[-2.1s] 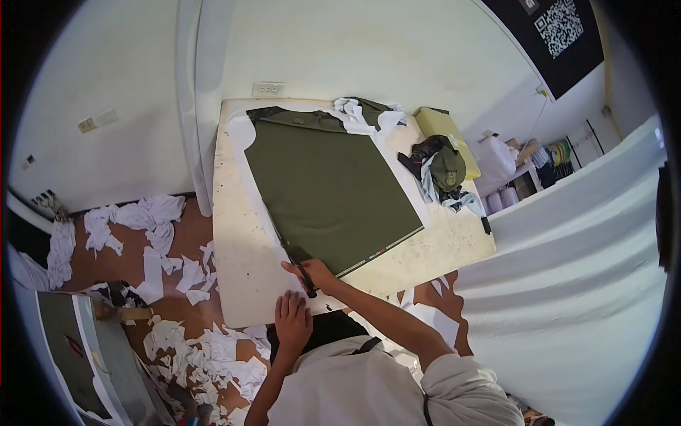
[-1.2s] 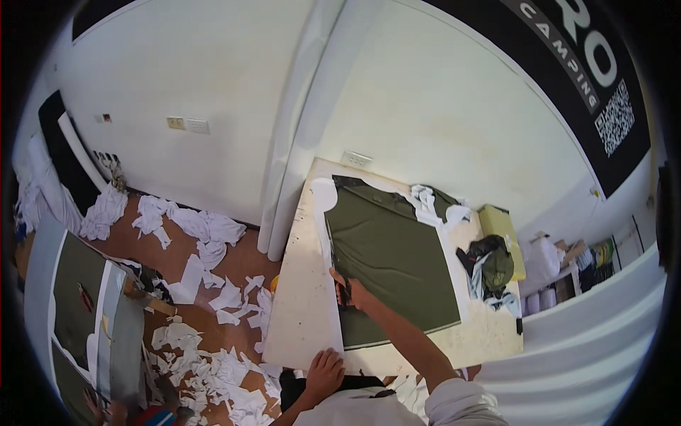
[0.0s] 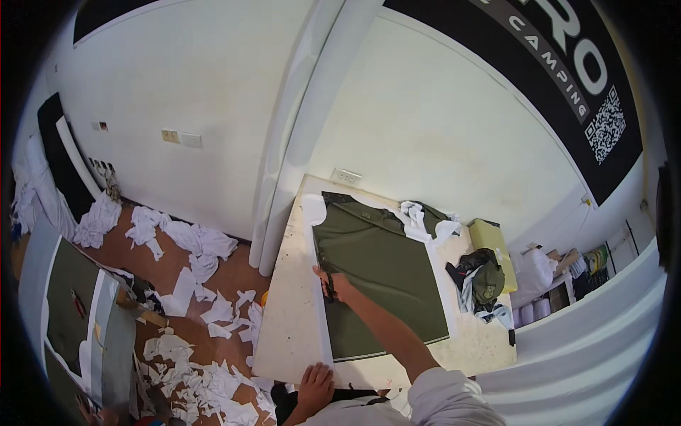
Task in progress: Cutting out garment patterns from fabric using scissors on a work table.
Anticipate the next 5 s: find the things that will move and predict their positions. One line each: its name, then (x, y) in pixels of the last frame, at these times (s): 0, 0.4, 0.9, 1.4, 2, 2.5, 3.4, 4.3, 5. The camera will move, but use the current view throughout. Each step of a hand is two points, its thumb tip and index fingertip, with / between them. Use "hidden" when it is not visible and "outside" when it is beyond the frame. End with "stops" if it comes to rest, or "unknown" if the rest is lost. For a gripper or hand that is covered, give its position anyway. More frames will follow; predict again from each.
large black-handled scissors: (323, 277) (355, 307) (440, 346) (341, 392) (337, 398) (322, 388) (339, 373) (353, 359) (356, 341)
olive SAF shirt panel: (377, 279) (374, 281) (394, 304) (393, 314) (384, 314) (381, 313) (375, 312) (382, 314) (382, 310)
left hand: (333, 384)/(332, 373) (329, 376)/(328, 362) (336, 372)/(345, 359) (317, 336)/(323, 317) (316, 358)/(324, 347) (310, 359)/(320, 350) (311, 360)/(319, 351) (323, 356)/(323, 337) (323, 354)/(323, 341)
right hand: (312, 268)/(324, 282) (353, 337)/(368, 335) (428, 367)/(436, 368) (336, 408)/(340, 422) (332, 414)/outside (311, 402)/(313, 414) (330, 392)/(337, 404) (356, 372)/(367, 382) (363, 358)/(378, 360)

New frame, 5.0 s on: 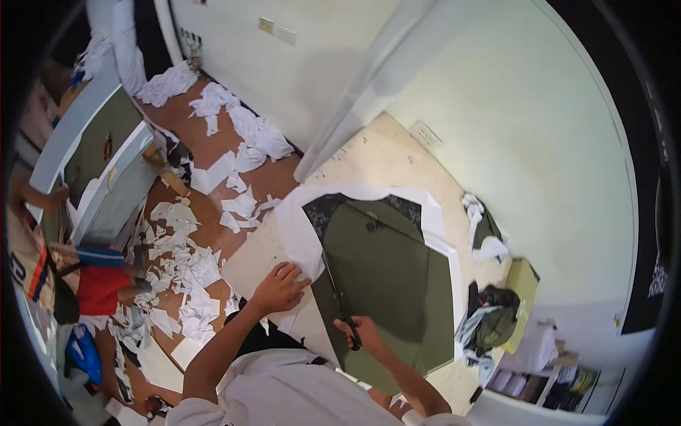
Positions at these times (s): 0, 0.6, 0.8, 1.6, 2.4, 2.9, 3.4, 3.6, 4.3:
large black-handled scissors: (339, 300) (337, 277) (337, 272) (321, 244) (411, 351) (472, 290) (415, 319) (413, 338) (327, 359)
olive SAF shirt panel: (383, 285) (380, 280) (381, 279) (378, 276) (360, 302) (381, 285) (397, 278) (394, 284) (404, 291)
olive fabric piece with white edges: hidden hidden hidden hidden hidden hidden (157, 189) (157, 189) (301, 156)
left hand: (299, 293)/(307, 280) (299, 293)/(306, 283) (299, 293)/(304, 284) (298, 298)/(303, 288) (304, 334)/(309, 303) (359, 211)/(370, 188) (291, 308)/(309, 290) (285, 326)/(304, 310) (296, 127)/(300, 121)
right hand: (334, 321)/(347, 331) (336, 296)/(352, 306) (337, 291)/(352, 301) (320, 259)/(330, 269) (391, 363)/(399, 366) (451, 309)/(458, 312) (397, 341)/(408, 342) (389, 356)/(402, 360) (297, 372)/(305, 381)

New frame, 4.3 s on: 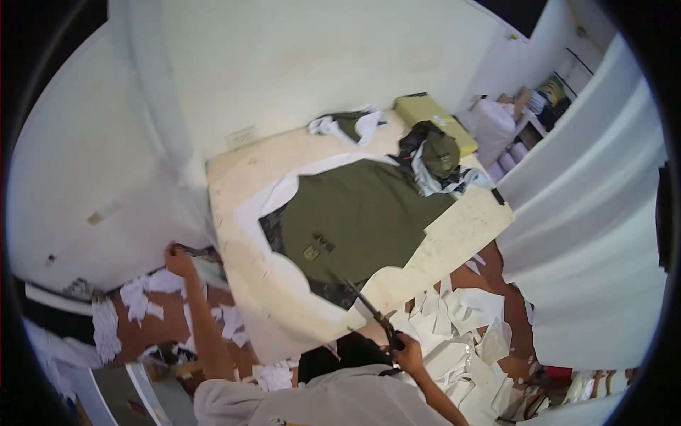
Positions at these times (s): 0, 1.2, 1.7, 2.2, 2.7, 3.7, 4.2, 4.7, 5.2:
large black-handled scissors: (380, 317) (390, 353) (386, 335) (373, 325) (362, 323) (328, 334) (338, 325) (349, 321) (344, 323)
olive SAF shirt panel: (351, 224) (338, 228) (342, 233) (341, 229) (342, 229) stops
olive fabric piece with white edges: (199, 253) (383, 112) stops
left hand: (176, 244)/(172, 238) (333, 335)/(334, 319) (337, 337)/(333, 324) (336, 336)/(333, 324) (336, 337)/(334, 327) (307, 323)/(306, 310) (309, 323)/(307, 314) (308, 325)/(303, 319) (308, 318)/(298, 296)
right hand: (380, 347)/(392, 345) (404, 374)/(411, 372) (390, 350)/(398, 343) (382, 342)/(395, 339) (368, 339)/(384, 337) (320, 345)/(331, 357) (337, 345)/(352, 352) (351, 339)/(365, 342) (354, 344)/(369, 348)

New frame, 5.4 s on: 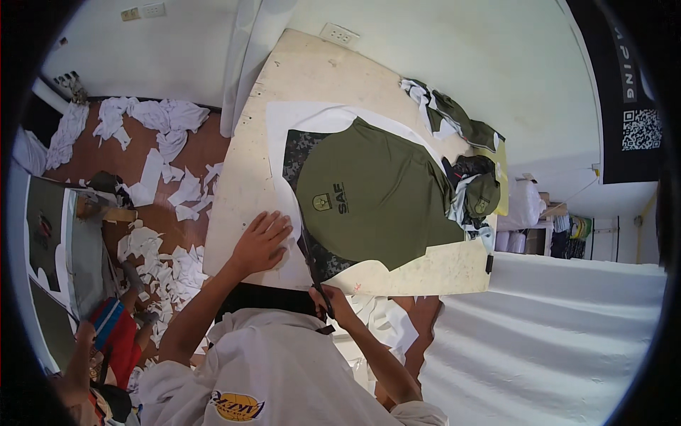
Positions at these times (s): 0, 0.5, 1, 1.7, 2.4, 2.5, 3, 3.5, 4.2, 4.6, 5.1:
large black-handled scissors: (314, 273) (317, 264) (324, 247) (336, 231) (279, 234) (280, 234) (282, 222) (283, 189) (351, 198) (358, 285) (402, 142)
olive SAF shirt panel: (367, 197) (367, 196) (367, 196) (364, 193) (365, 201) (364, 202) (366, 198) (369, 192) (371, 198) (364, 249) (349, 202)
left hand: (281, 250)/(290, 228) (280, 250)/(288, 229) (280, 250)/(286, 232) (279, 240)/(282, 225) (267, 224)/(273, 204) (267, 225)/(273, 204) (264, 226)/(270, 206) (263, 230)/(268, 211) (266, 197)/(272, 172) (294, 266)/(295, 242) (318, 141)/(311, 110)
right hand: (308, 289)/(315, 302) (308, 277)/(316, 288) (321, 267)/(335, 274) (338, 249)/(353, 254) (267, 244)/(275, 264) (267, 244)/(275, 264) (272, 222)/(278, 242) (274, 192)/(280, 213) (334, 224)/(346, 224) (345, 300)/(358, 303) (391, 169)/(403, 174)

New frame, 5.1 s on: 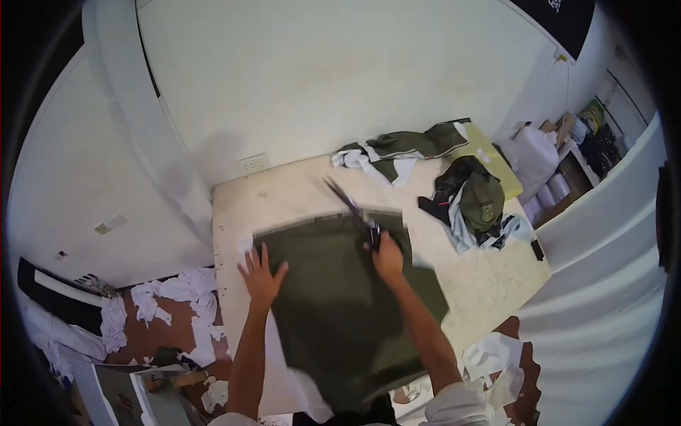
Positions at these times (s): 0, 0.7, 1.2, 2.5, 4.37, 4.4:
large black-handled scissors: (361, 217) (397, 358) (369, 420) (355, 394) (358, 322) (357, 322)
olive SAF shirt panel: (346, 304) (338, 270) (336, 287) (330, 280) (324, 277) (323, 278)
left hand: (288, 271)/(266, 249) (330, 386)/(328, 368) (331, 392)/(328, 377) (333, 392)/(330, 379) stops
right hand: (367, 249)/(382, 245) (392, 377)/(396, 377) outside (352, 412)/(362, 421) (372, 334)/(387, 326) (372, 334)/(387, 324)

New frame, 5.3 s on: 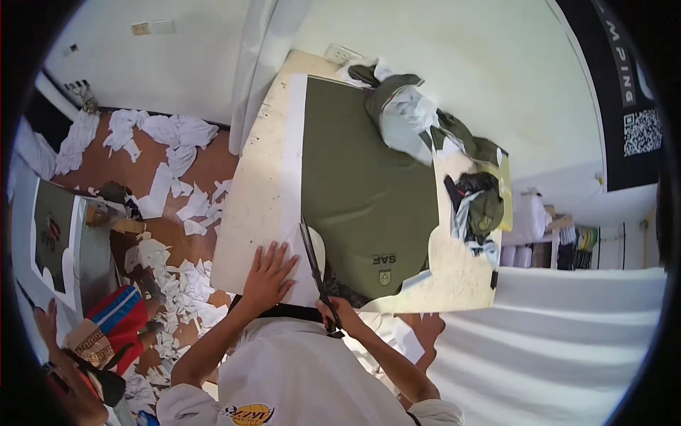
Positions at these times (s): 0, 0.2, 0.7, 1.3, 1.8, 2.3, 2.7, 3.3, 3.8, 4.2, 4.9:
large black-handled scissors: (318, 279) (307, 276) (304, 270) (302, 259) (297, 256) (297, 238) (295, 223) (297, 179) (293, 158) (292, 134) (365, 239)
left hand: (293, 282)/(296, 257) (290, 287)/(292, 262) (289, 291)/(292, 263) (291, 291)/(292, 264) (288, 294)/(288, 268) (287, 295)/(288, 268) (285, 296)/(285, 270) (286, 292)/(286, 268) (282, 297)/(280, 273) (283, 297)/(281, 273) (291, 207)/(294, 179)
right hand: (317, 302)/(322, 314) (301, 295)/(306, 310) (296, 281)/(303, 299) (298, 275)/(299, 295) (290, 265)/(295, 285) (287, 234)/(294, 258) (284, 208)/(295, 232) (284, 163)/(294, 188) (280, 140)/(294, 164) (281, 115)/(290, 140) (347, 259)/(358, 263)

